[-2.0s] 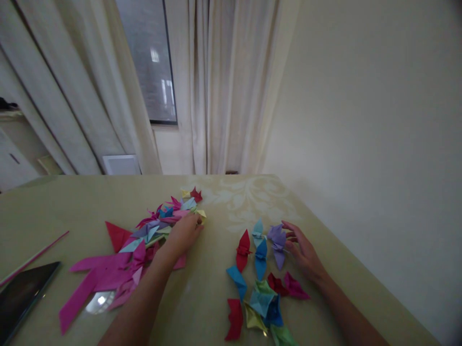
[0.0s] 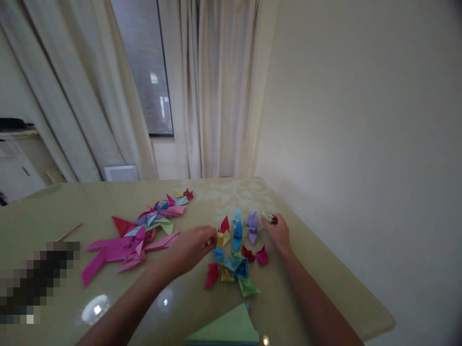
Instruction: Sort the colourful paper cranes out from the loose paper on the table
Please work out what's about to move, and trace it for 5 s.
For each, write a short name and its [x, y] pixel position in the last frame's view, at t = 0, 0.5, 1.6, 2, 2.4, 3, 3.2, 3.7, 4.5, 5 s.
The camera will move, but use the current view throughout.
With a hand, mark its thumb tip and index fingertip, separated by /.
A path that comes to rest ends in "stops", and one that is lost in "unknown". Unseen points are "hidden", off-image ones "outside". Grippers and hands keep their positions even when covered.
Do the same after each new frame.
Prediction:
yellow origami: [222, 238] [206, 255] stops
pink paper airplane: [163, 242] [170, 244] [232, 307] [222, 300] stops
light pink paper crane: [139, 249] [139, 249] [139, 249] [124, 281] [186, 253] [209, 193] [209, 196] [212, 224] stops
pale green paper pinwheel: [162, 225] [162, 225] [162, 225] [162, 225] [162, 225] [168, 228] [170, 230] [177, 221] [190, 204] [235, 187]
left hand: [212, 244]/[214, 248] [161, 246]/[168, 243] [232, 308]/[230, 313] [132, 276]/[130, 271] [184, 259]/[189, 264] [181, 216]/[187, 209] [166, 230]/[176, 224] [163, 233]/[169, 233] [182, 192]/[184, 190] [174, 214]/[176, 207]
right hand: [263, 217]/[268, 218] [261, 222]/[267, 222] [263, 215]/[268, 218] [268, 211]/[271, 214] [254, 223]/[253, 216] [211, 188]/[207, 196] [210, 196]/[210, 197] [218, 220]/[216, 220] [199, 209]/[199, 211] [239, 189]/[244, 184]

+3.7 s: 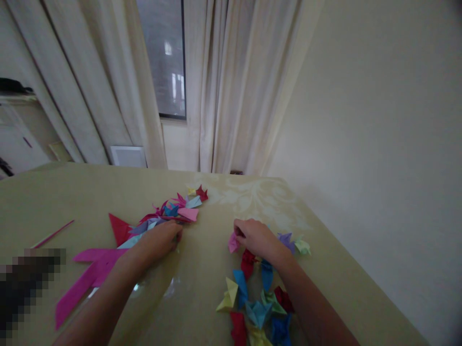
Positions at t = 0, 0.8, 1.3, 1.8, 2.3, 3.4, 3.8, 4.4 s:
pale green paper pinwheel: [190, 237] [215, 225] [265, 196] [268, 216] stops
pink paper airplane: hidden [193, 259] [193, 259] [193, 259] [210, 249] hidden hidden hidden
pink paper airplane: [188, 213] [188, 213] [188, 213] [188, 213] [188, 213] [196, 239] [196, 239] [211, 225]
left hand: [170, 243]/[177, 243] [207, 210]/[207, 203] [184, 221]/[187, 210] [183, 232]/[193, 227] [191, 241]/[194, 242] [194, 241]/[198, 233] [192, 240]/[193, 234] [217, 226]/[212, 228]
right hand: [241, 236]/[238, 237] [226, 232]/[226, 235] [272, 200]/[276, 193] [277, 204]/[284, 193] [245, 212]/[247, 200] unknown

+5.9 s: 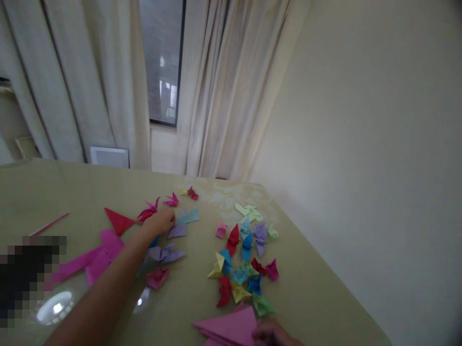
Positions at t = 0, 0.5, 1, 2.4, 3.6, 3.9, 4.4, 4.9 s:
light blue paper airplane: [188, 217] [265, 318] outside [237, 340] stops
lavender paper crane: [167, 255] [167, 255] [167, 255] [210, 213] [219, 236] [221, 241] stops
lavender paper airplane: [178, 231] [178, 231] [178, 231] [178, 231] [234, 216] [246, 288] [225, 317] [222, 329]
rose pink origami: [157, 278] [157, 278] [157, 278] [157, 278] [157, 278] [157, 278] [158, 265] [202, 319]
left hand: [173, 222]/[172, 223] [241, 297]/[242, 316] [221, 344]/outside [190, 216]/[192, 209] [230, 241]/[236, 220] [210, 294]/[218, 274] [144, 267]/[155, 263] [176, 311]/[195, 306]

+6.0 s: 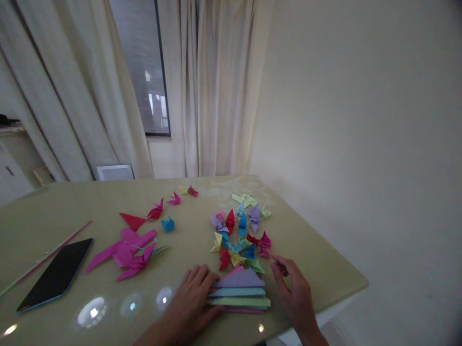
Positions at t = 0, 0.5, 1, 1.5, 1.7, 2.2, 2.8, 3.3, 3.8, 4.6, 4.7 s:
light blue paper airplane: [240, 291] [237, 295] [230, 296] [232, 293] stops
lavender paper airplane: [242, 279] [241, 281] [231, 283] stops
large magenta paper crane: [137, 263] [137, 263] [137, 263] [143, 259] [147, 257] [147, 251] [202, 223] [212, 188] [216, 191] [216, 190] [216, 194]
left hand: [223, 307]/[220, 285] [225, 308]/[226, 283] [217, 312]/[222, 283] [139, 268]/[138, 267] [145, 268]/[143, 268] [147, 261]/[145, 265] [197, 233]/[196, 238] [209, 195]/[208, 193] [209, 198]/[210, 197] [192, 197]/[191, 201] [181, 207]/[179, 210]
right hand: [273, 265]/[270, 258] [246, 292]/[249, 273] [237, 310]/[241, 275] [242, 307]/[245, 282] [243, 305]/[246, 284] [247, 303]/[247, 287] [206, 234]/[204, 217] [212, 193]/[212, 193] [215, 196]/[214, 196] [219, 193]/[216, 194] [219, 193]/[217, 195]

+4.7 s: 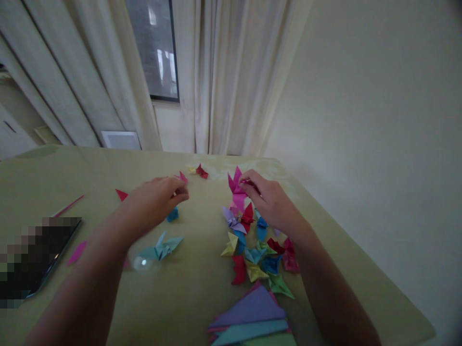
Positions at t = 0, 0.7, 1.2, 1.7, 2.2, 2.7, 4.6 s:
large magenta paper crane: [238, 186] [248, 204] [242, 206] hidden hidden hidden hidden
blue paper crane: [172, 214] [203, 202] [232, 192] [241, 197] [238, 196] stops
light blue paper crane: [160, 249] [160, 249] [160, 249] [171, 243] [223, 200] [246, 197] [246, 197]
large magenta paper pinwheel: [79, 252] [79, 252] [79, 252] [79, 252] [79, 252] [128, 238] [256, 187]
left hand: [187, 197]/[185, 199] [199, 199]/[199, 201] [206, 208]/[203, 201] [171, 231]/[177, 228] [210, 195]/[212, 190] [146, 229]/[144, 224] [141, 189]/[142, 188]
right hand: [242, 186]/[239, 188] [251, 192]/[245, 189] [232, 196]/[230, 197] [248, 192]/[247, 194] [227, 203]/[223, 203] [247, 187]/[248, 185] [257, 172]/[262, 159]

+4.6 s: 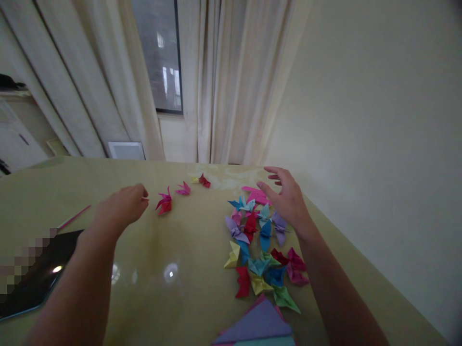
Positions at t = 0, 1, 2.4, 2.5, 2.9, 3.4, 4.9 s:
red paper airplane: hidden [240, 245] outside outside outside outside outside
left hand: [146, 199]/[147, 198] [197, 190]/[198, 197] [198, 246]/[209, 239] [230, 303]/[247, 289] [255, 330]/[259, 296] outside/[253, 315] outside/[267, 303]
right hand: [258, 182]/[263, 169] [275, 245]/[267, 231] outside outside outside/[289, 333] [295, 323]/[284, 322] [310, 331]/[291, 308]

